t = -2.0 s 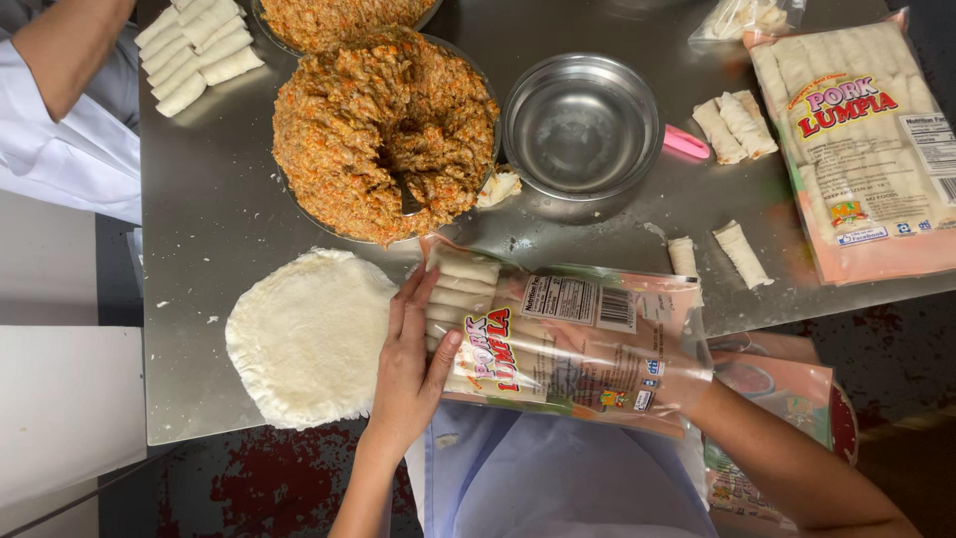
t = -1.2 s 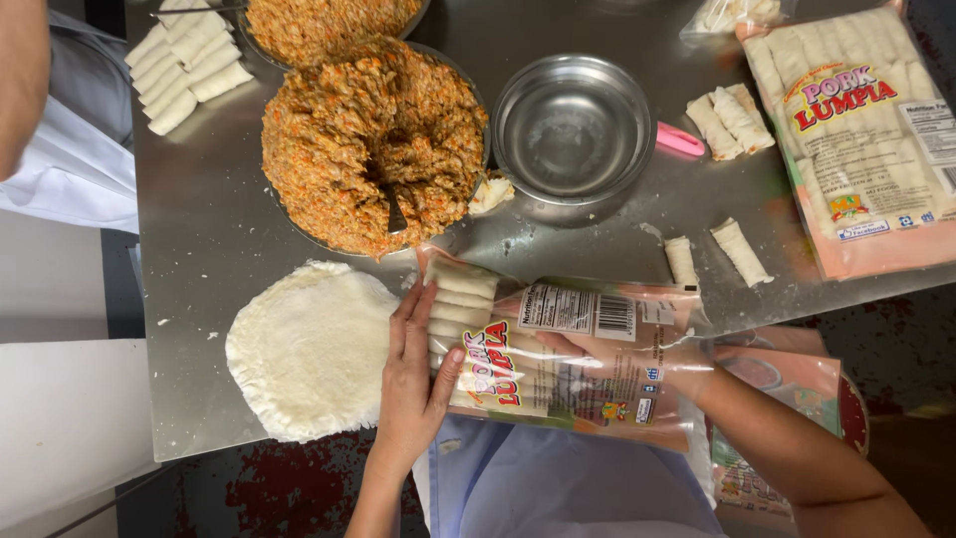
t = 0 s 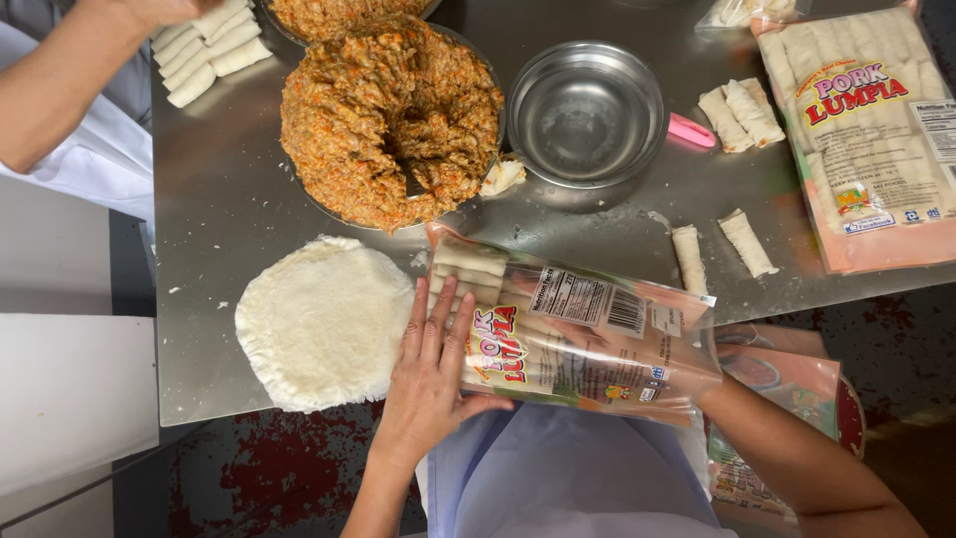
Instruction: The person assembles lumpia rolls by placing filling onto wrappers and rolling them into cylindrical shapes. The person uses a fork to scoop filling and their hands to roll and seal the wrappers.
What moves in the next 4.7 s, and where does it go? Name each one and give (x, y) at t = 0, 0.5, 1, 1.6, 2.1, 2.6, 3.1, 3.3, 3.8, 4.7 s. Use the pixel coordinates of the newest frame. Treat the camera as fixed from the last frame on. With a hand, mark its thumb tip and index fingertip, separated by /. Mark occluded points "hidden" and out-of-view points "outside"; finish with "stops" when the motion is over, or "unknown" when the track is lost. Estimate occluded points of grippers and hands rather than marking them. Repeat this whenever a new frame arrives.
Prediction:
pair of lumpia rolls: (719, 251) (719, 251) (719, 251) (757, 237) (766, 277) (729, 308) (744, 318) (743, 316) (747, 328) (725, 360)
left hand: (514, 409)/(465, 293) (495, 398)/(464, 293) (502, 385)/(473, 292) (604, 372)/(592, 321) (743, 322)/(709, 215) (734, 306)/(745, 238) (761, 342)/(744, 244) (749, 340)/(729, 241) (753, 338)/(737, 265) (695, 371)/(682, 310)
right hand: (600, 337)/(581, 292) (614, 318)/(618, 284) (722, 282)/(718, 261) (770, 243)/(780, 213) (746, 308)/(798, 253) (770, 325)/(778, 324) (781, 330)/(782, 311) (723, 363)/(778, 304) (720, 366)/(769, 304) (708, 401)/(761, 308)

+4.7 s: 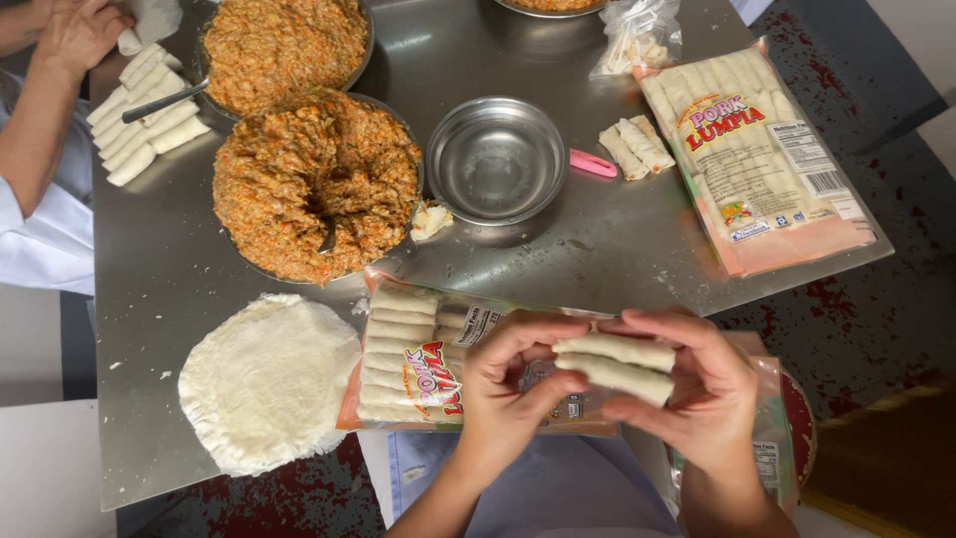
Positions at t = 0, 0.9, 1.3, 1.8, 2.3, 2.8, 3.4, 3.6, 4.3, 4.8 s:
partly filled pork lumpia bag: (469, 360) (469, 360) (469, 360) (494, 352) (487, 349) (492, 348) (486, 354) (488, 354) (519, 348) (514, 349)
pair of lumpia rolls: (615, 366) (606, 368) (644, 372) (616, 358) (592, 161) (546, 147) (655, 238) (676, 354) (554, 352) (514, 353)
left hand: (589, 379)/(576, 325) (568, 379)/(559, 334) (585, 428)/(541, 332) (432, 346)/(415, 306) (411, 377)/(396, 348) (358, 437)/(342, 411) (393, 412)/(384, 385) (423, 366)/(418, 340) (506, 282)/(508, 285) (493, 282)/(499, 288)
right hand: (606, 406)/(637, 316) (587, 386)/(606, 332) (626, 398)/(630, 347) (615, 390)/(604, 351) (594, 188)/(580, 148) (557, 155)/(541, 141) (653, 268)/(639, 229) (666, 376)/(651, 334) (542, 370)/(548, 325) (536, 365)/(530, 326)

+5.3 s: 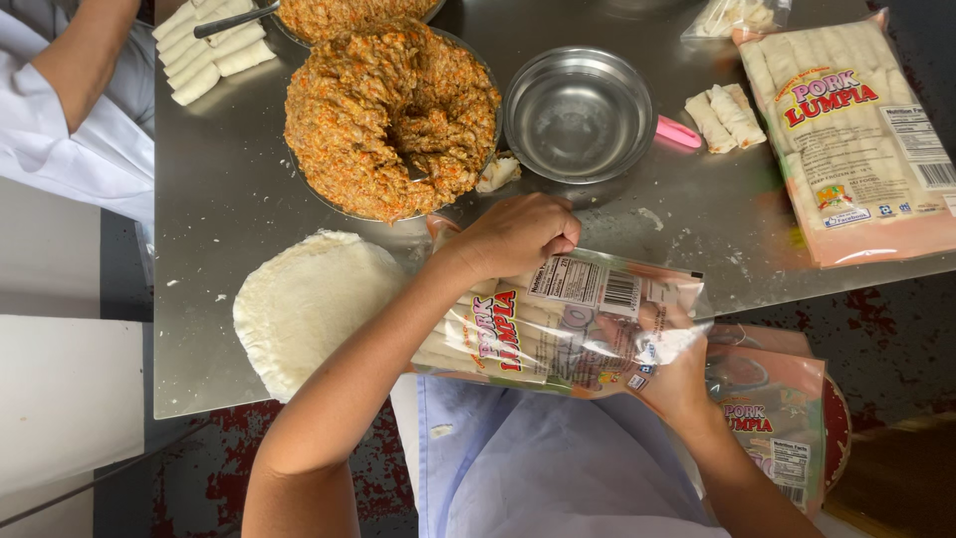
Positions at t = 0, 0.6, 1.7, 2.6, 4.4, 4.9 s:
partly filled pork lumpia bag: (560, 318) (554, 319) (547, 318) (508, 321) hidden hidden
left hand: (559, 243)/(558, 248) (565, 243)/(566, 243) (414, 319)/(403, 272) (400, 368)/(393, 340) unknown
right hand: (598, 329)/(608, 296) (589, 335)/(575, 312) (594, 339)/(578, 312) (620, 334)/(592, 300) outside outside

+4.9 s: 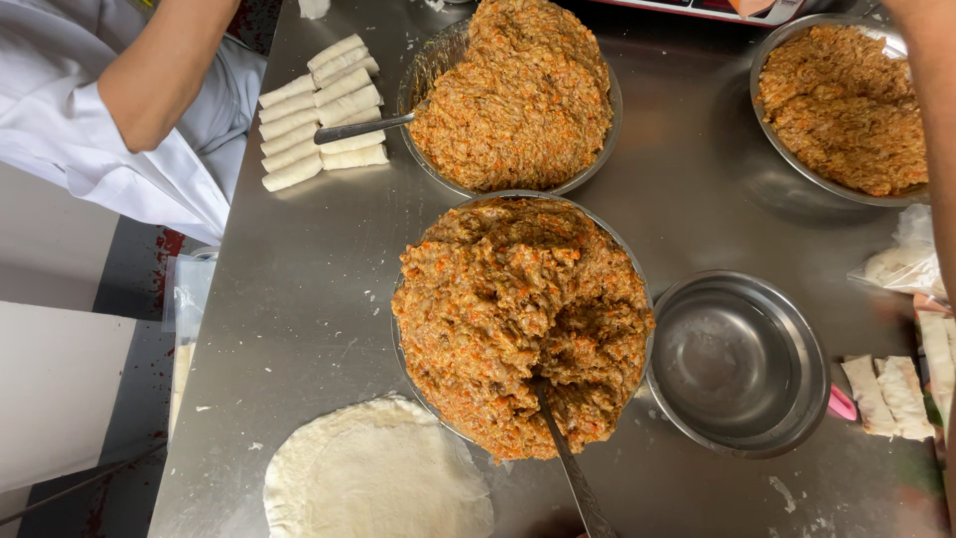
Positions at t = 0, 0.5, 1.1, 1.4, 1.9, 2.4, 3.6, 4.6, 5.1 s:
right hand: (778, 53)/(769, 14) (846, 65)/(830, 25) outside outside outside outside outside outside outside

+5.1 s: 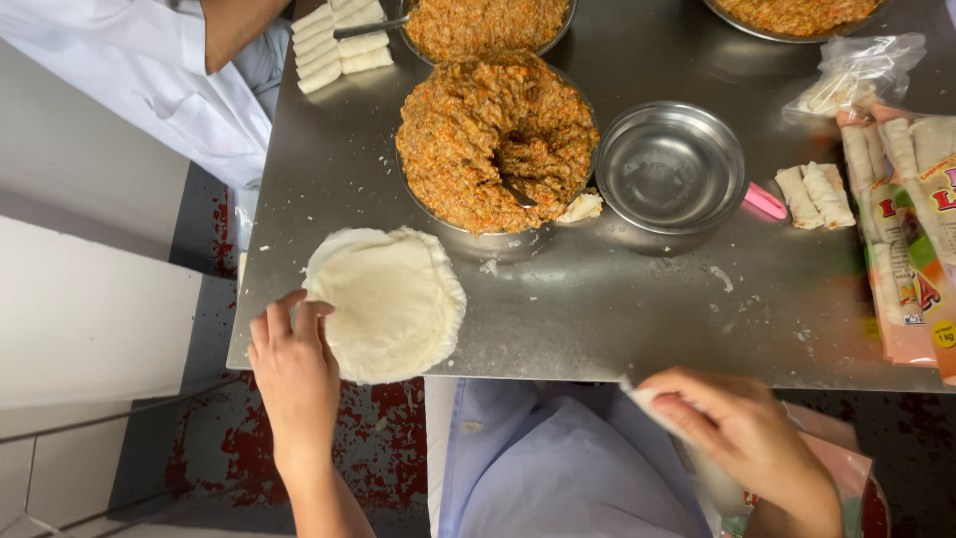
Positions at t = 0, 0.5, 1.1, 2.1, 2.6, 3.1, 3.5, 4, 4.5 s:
thin round lumpia wrapper: (680, 430) (600, 335) (595, 316) (594, 285) (583, 312) (595, 317) (588, 316) (591, 313) (580, 312)
left hand: (338, 319)/(340, 303) (555, 319)/(558, 278) (533, 292)/(539, 262) (544, 319)/(557, 307) (540, 363)/(538, 341) (533, 323)/(531, 294) (530, 318)/(530, 290) (526, 316)/(523, 291) (522, 312)/(521, 292)
right hand: (663, 402)/(657, 389) (629, 304)/(630, 245) (641, 297)/(642, 253) (660, 327)/(646, 310) (644, 304)/(647, 272) (562, 297)/(564, 245) (550, 314)/(562, 248) (631, 232)/(649, 206) (595, 258)/(595, 217)

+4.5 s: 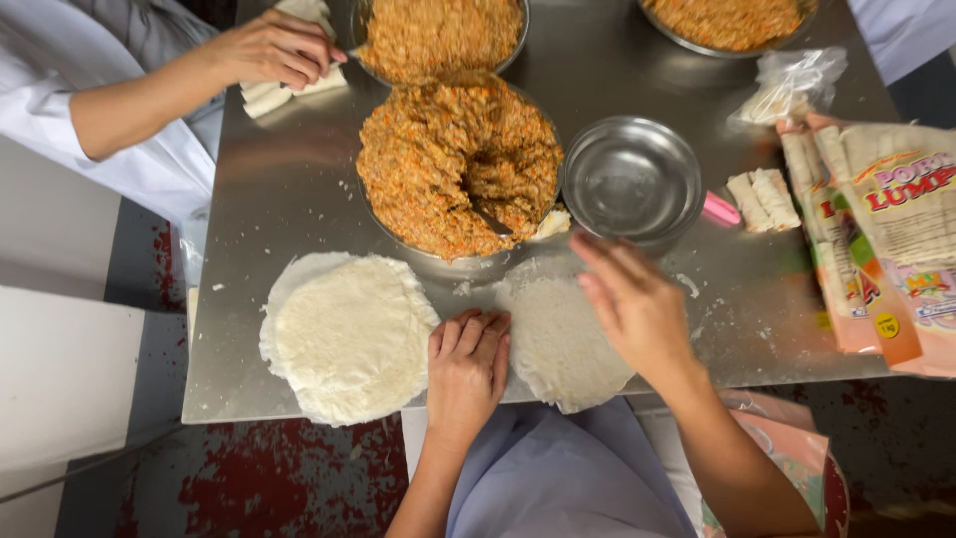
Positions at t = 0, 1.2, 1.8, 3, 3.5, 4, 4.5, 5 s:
metal fork: (490, 218) (528, 164) (524, 164) (621, 337) (625, 341) (615, 351) (651, 273) (537, 202)
dollop of orange pork filling: hidden hidden hidden (573, 344) (557, 361) (556, 350) (565, 353) hidden
left hand: (507, 337)/(504, 317) (508, 336)/(497, 320) (508, 338)/(497, 321) (555, 405)/(564, 389) (550, 409)/(560, 397) (553, 405)/(561, 396) (556, 394)/(549, 388) (552, 323)/(541, 306)
right hand: (576, 279)/(572, 238) (559, 160)/(571, 158) (547, 167)/(560, 162) (658, 348)/(657, 337) (676, 353)/(678, 338) (666, 364)/(677, 357) (668, 307)/(662, 289) (587, 304)/(585, 277)

